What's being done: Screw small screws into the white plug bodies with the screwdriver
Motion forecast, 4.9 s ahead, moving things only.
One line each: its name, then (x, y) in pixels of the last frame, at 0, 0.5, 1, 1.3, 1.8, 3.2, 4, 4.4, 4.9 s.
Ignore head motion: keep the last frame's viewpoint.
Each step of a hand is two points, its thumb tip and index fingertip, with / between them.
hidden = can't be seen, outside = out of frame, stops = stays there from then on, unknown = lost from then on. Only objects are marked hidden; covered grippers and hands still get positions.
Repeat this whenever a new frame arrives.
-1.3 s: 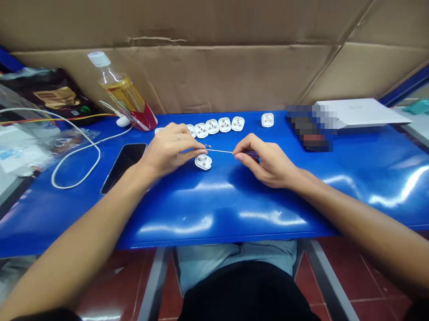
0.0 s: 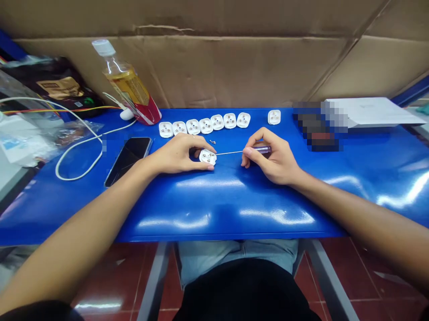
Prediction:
small screwdriver with purple handle: (245, 152) (244, 151) (243, 151) (243, 152) (242, 151) (254, 142) (253, 142) (254, 142) (250, 149)
left hand: (214, 170)/(216, 156) (216, 171)/(218, 158) (216, 172)/(218, 158) (216, 172)/(218, 158) (215, 173)/(219, 159) (220, 153)/(222, 144) (220, 146)/(220, 142) (220, 146)/(218, 143) (221, 155)/(216, 156)
right hand: (243, 152)/(249, 152) (243, 149)/(249, 150) (242, 149)/(248, 150) (241, 148)/(248, 150) (241, 146)/(248, 149) (256, 143)/(260, 142) (253, 144)/(258, 142) (254, 144)/(259, 143) (249, 151)/(253, 151)

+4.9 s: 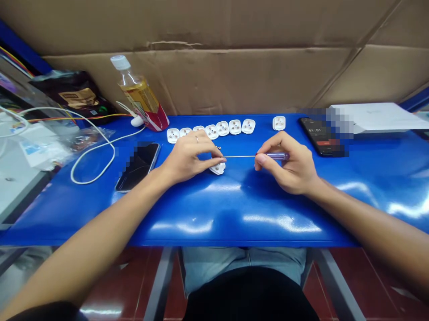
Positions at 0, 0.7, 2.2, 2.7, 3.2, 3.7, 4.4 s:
small screwdriver with purple handle: (257, 156) (257, 156) (252, 165) stops
left hand: (228, 161)/(223, 162) (226, 160)/(223, 161) (221, 175)/(223, 163) stops
right hand: (256, 158)/(261, 158) (256, 162)/(259, 156) (251, 170)/(251, 167) stops

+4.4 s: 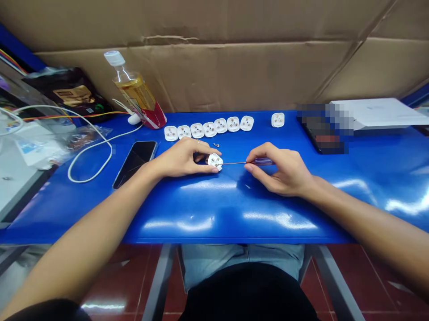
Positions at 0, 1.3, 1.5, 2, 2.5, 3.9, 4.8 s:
left hand: (219, 172)/(222, 159) (221, 171)/(225, 157) (221, 171)/(225, 157) (222, 172)/(225, 159) (224, 175)/(228, 160) (225, 178)/(230, 163) (226, 179)/(230, 163)
right hand: (248, 168)/(249, 163) (250, 160)/(251, 158) (249, 162)/(250, 159) (250, 161)/(251, 152) (253, 161)/(253, 154) (254, 165)/(252, 152) (256, 163)/(252, 155)

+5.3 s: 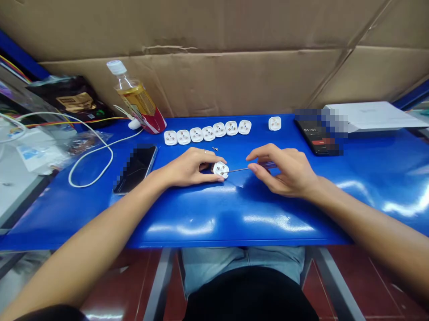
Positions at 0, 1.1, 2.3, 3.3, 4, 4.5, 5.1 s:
small screwdriver with purple handle: (251, 168) (250, 167) (249, 165) (240, 150) (240, 149) (241, 147) (241, 151)
left hand: (225, 182)/(229, 168) (224, 183)/(229, 167) (229, 180)/(230, 168) (214, 178)/(219, 153) (215, 151)/(216, 143) (215, 149)/(216, 136) (217, 150)/(216, 149)
right hand: (252, 166)/(248, 161) (251, 169)/(248, 156) (245, 165)/(247, 168) (242, 154)/(237, 151) (246, 155)/(239, 151) (247, 153)/(239, 149) (246, 158)/(238, 155)

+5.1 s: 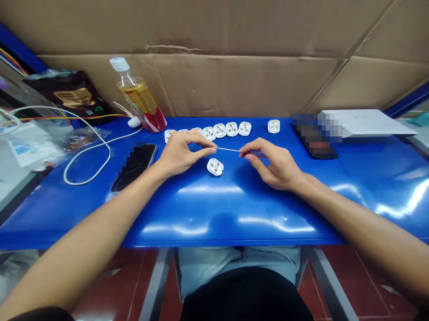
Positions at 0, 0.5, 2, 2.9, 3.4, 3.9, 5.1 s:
small screwdriver with purple handle: (243, 152) (244, 156) (248, 161) (249, 160) (250, 162) (253, 162) (254, 162)
left hand: (218, 150)/(218, 149) (216, 155)/(218, 154) (220, 175)/(220, 163) (220, 174)/(224, 161) (223, 175)/(225, 161) (225, 176)/(227, 163) (227, 178)/(230, 164)
right hand: (247, 158)/(239, 155) (248, 161)/(241, 157) (250, 165)/(246, 164) (249, 164)/(248, 158) (251, 163)/(249, 152) (254, 161)/(253, 149) (254, 165)/(253, 155)

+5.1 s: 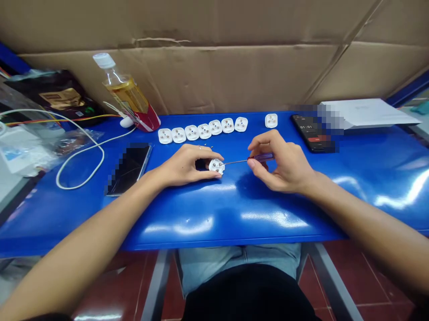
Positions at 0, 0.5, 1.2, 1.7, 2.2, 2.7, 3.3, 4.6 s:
white plug body: (217, 167) (216, 167) (216, 164) (216, 165) (215, 162) (216, 162) (215, 162) (229, 151)
left hand: (223, 177)/(225, 162) (223, 177)/(224, 163) (222, 175)/(222, 161) (222, 175)/(222, 161) (222, 171)/(220, 157) (222, 172)/(220, 158) (223, 171)/(219, 156) (216, 157)/(214, 145)
right hand: (250, 162)/(249, 152) (245, 160)/(246, 148) (247, 162)/(247, 153) (246, 162)/(244, 150) (245, 160)/(244, 148) (246, 157)/(246, 149) (243, 161)/(241, 163) (240, 162)/(234, 157)

